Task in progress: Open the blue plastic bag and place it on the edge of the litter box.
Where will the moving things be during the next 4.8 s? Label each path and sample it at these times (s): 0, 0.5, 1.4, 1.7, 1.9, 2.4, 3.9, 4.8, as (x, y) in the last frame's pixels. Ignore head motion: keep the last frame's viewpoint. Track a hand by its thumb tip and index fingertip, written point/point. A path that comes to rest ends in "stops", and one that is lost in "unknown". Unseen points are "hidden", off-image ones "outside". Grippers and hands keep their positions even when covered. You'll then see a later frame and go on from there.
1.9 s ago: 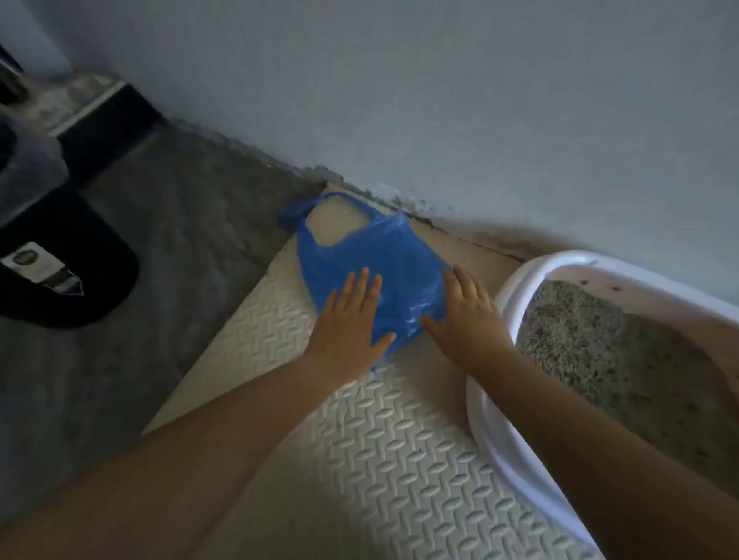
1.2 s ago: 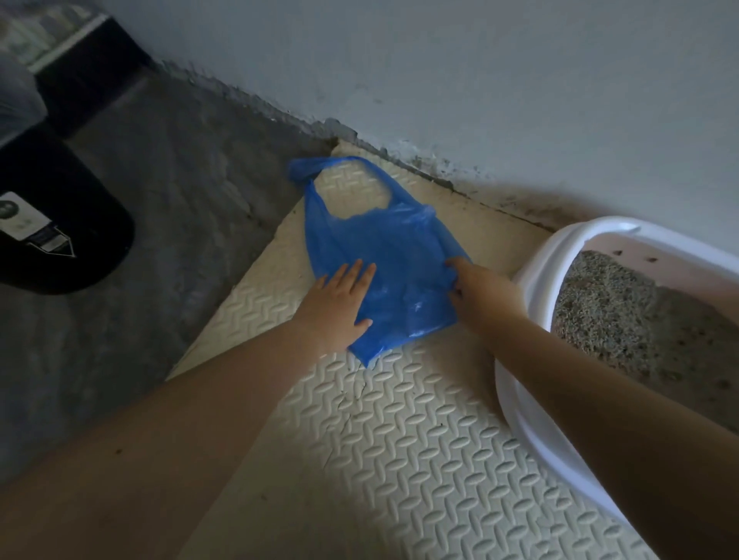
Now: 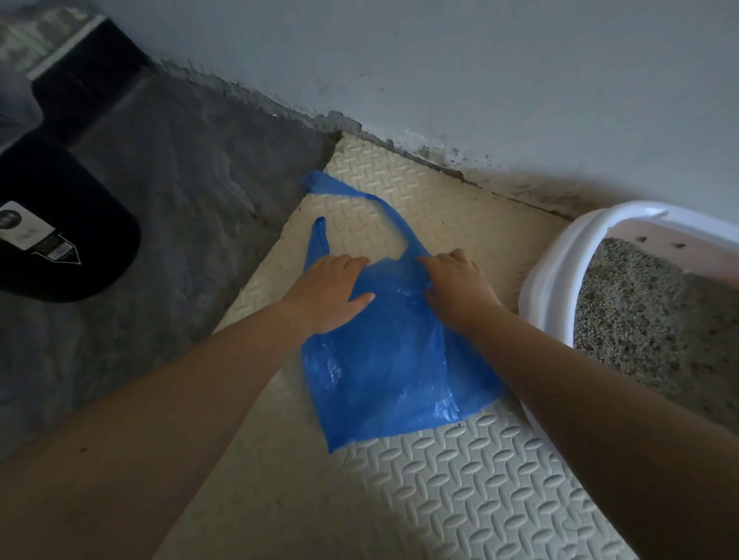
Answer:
blue plastic bag: (390, 352) (400, 332) (467, 332) (450, 329) (451, 320) (420, 275) (420, 236) (507, 287)
left hand: (374, 291)/(367, 254) (362, 255)/(364, 256) (391, 326)/(400, 335) (432, 270)/(452, 245) (431, 269)/(447, 244) (390, 232)/(399, 186) (340, 259)/(342, 188) (531, 335)/(474, 347)
right hand: (431, 282)/(420, 254) (463, 266)/(457, 260) (568, 320)/(543, 319) (561, 323)/(538, 318) (573, 322)/(550, 317) (556, 283)/(563, 275) (526, 289)/(531, 281) (584, 329)/(562, 319)

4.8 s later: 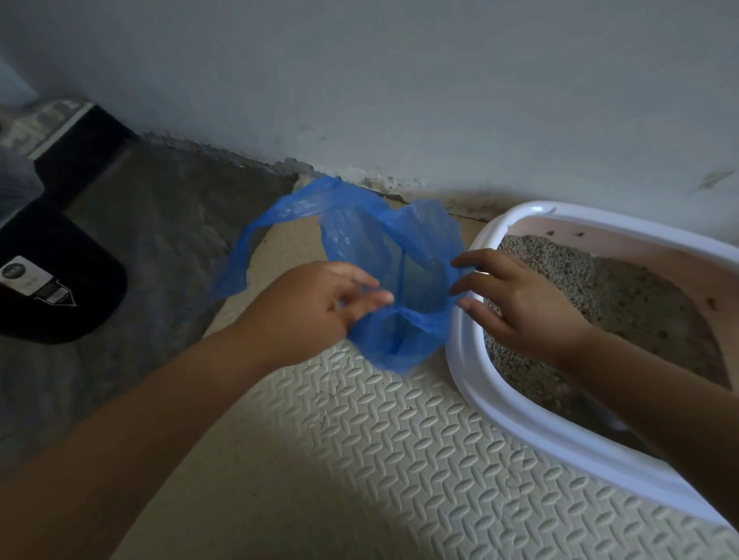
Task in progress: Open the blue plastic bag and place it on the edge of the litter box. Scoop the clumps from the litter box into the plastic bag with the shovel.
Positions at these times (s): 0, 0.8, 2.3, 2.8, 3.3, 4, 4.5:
blue plastic bag: (393, 271) (434, 298) (465, 279) (460, 268) (436, 271) stops
gray slotted litter shovel: hidden hidden (656, 375) (583, 338) (567, 318) (649, 301) (648, 317)
left hand: (388, 295)/(370, 318) (441, 371)/(431, 289) (528, 378)/(529, 298) (523, 362)/(508, 278) (497, 356)/(488, 281) (498, 355)/(479, 278) (495, 358)/(482, 275)
right hand: (458, 297)/(454, 295) (493, 326)/(499, 279) (710, 390)/(710, 380) (607, 343)/(610, 339) (601, 352)/(605, 345) (688, 351)/(695, 337) (709, 361)/(708, 346)

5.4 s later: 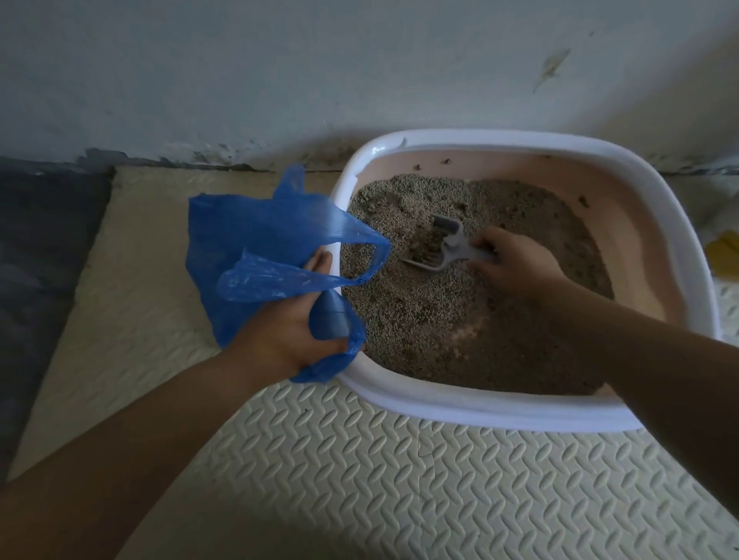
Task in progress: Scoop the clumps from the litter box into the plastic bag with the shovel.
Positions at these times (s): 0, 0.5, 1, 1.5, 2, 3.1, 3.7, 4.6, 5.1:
blue plastic bag: (271, 254) (264, 258) (262, 257) (261, 259) (262, 257) (262, 258) (306, 316) (288, 380) (284, 360)
gray slotted litter shovel: (441, 246) (487, 239) (499, 238) (486, 257) (473, 276) (477, 266) (473, 276) (471, 265) (486, 246)
left hand: (359, 341)/(334, 252) (363, 343)/(331, 247) (364, 343)/(329, 246) (362, 341)/(331, 246) (363, 341)/(330, 246) (361, 342)/(331, 246) (339, 278)/(335, 238) (289, 260)/(302, 172) (262, 283)/(299, 194)
right hand: (470, 260)/(474, 252) (535, 277)/(539, 264) (550, 282)/(560, 269) (540, 292)/(545, 281) (536, 305)/(533, 284) (538, 302)/(531, 275) (535, 304)/(528, 280) (533, 297)/(524, 269) (548, 282)/(543, 252)

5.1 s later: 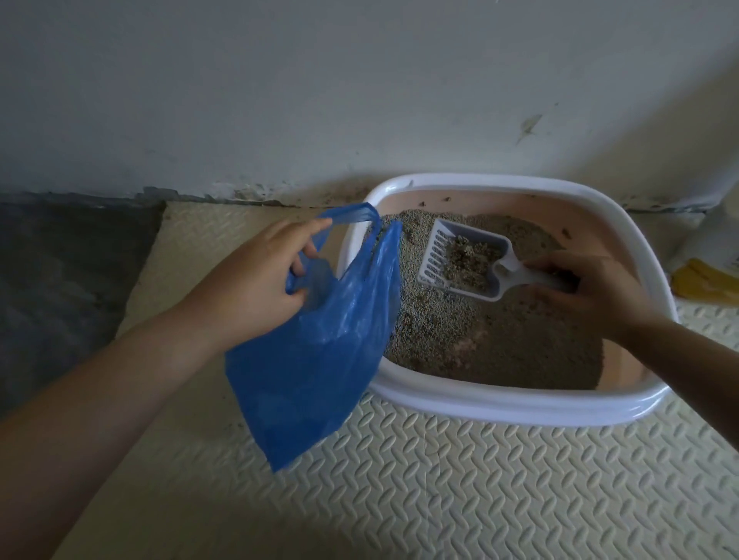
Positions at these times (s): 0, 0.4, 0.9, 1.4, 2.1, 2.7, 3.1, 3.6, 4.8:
blue plastic bag: (318, 346) (332, 343) (313, 342) (274, 337) (254, 347) (241, 350) (234, 346) (227, 343) (278, 304)
gray slotted litter shovel: (479, 264) (459, 226) (404, 288) (338, 286) (286, 287) (263, 284) (239, 286) (253, 283) (502, 298)
left hand: (302, 286)/(335, 219) (338, 300)/(337, 219) (317, 290)/(313, 209) (261, 300)/(262, 229) (227, 306)/(230, 255) (213, 299)/(203, 252) (205, 300)/(190, 255) (206, 297)/(189, 253) (362, 297)/(377, 269)
right hand: (531, 292)/(526, 269) (520, 250)/(514, 224) (468, 292)/(451, 271) (392, 275)/(379, 264) (325, 265)/(311, 243) (290, 255)/(287, 233) (272, 273)/(260, 259) (298, 276)/(285, 263) (558, 309)/(571, 312)

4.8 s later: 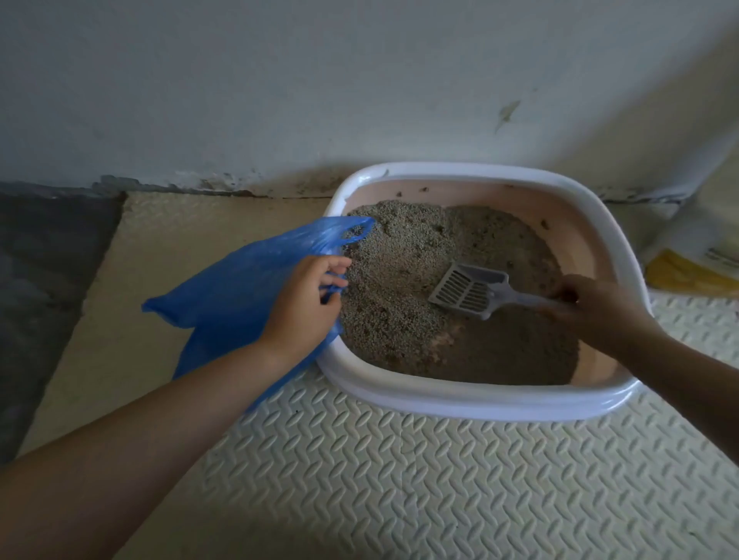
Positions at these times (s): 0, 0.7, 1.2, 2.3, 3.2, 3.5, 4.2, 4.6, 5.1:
blue plastic bag: (242, 303) (245, 286) (243, 286) (237, 290) stops
gray slotted litter shovel: (479, 292) (446, 240) (440, 233) (414, 270) (436, 243) (444, 245) (441, 298) (394, 301) (398, 270)
left hand: (334, 294)/(349, 264) (329, 274)/(339, 244) (331, 272)/(340, 245) (325, 273)/(328, 242) stops
right hand: (535, 303)/(548, 305) (483, 246)/(481, 257) (483, 271)/(479, 259) (450, 280)/(453, 298) (480, 277)/(472, 256) (501, 283)/(489, 261) (500, 296)/(484, 289) (434, 301)/(434, 306) (454, 293)/(442, 274)

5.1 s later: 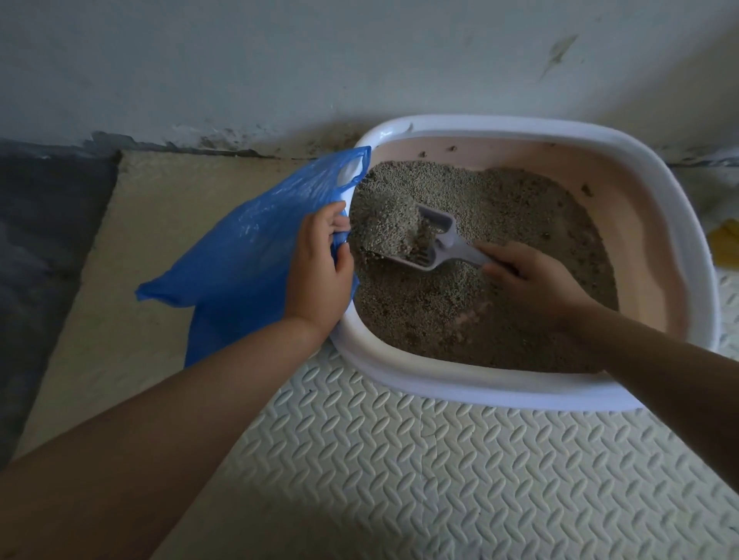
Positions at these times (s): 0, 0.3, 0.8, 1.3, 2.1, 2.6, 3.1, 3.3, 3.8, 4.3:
gray slotted litter shovel: (421, 240) (463, 239) (491, 230) (485, 223) (402, 196) (403, 193) (501, 189) (552, 201) (601, 284) (603, 317)
left hand: (341, 244)/(342, 208) (341, 244)/(342, 207) (341, 243)/(342, 206) (340, 243)/(344, 207) (339, 244)/(343, 208) (340, 244)/(343, 207) (343, 250)/(348, 212) (345, 256)/(353, 216) (348, 257)/(355, 219) (350, 260)/(355, 218)
right hand: (485, 267)/(471, 246) (535, 277)/(519, 254) (566, 279)/(547, 251) (559, 268)/(540, 242) (448, 194)/(452, 212) (455, 218)/(449, 199) (568, 234)/(552, 216) (631, 255)/(614, 229) (610, 351)/(604, 334) (644, 373)/(650, 357)

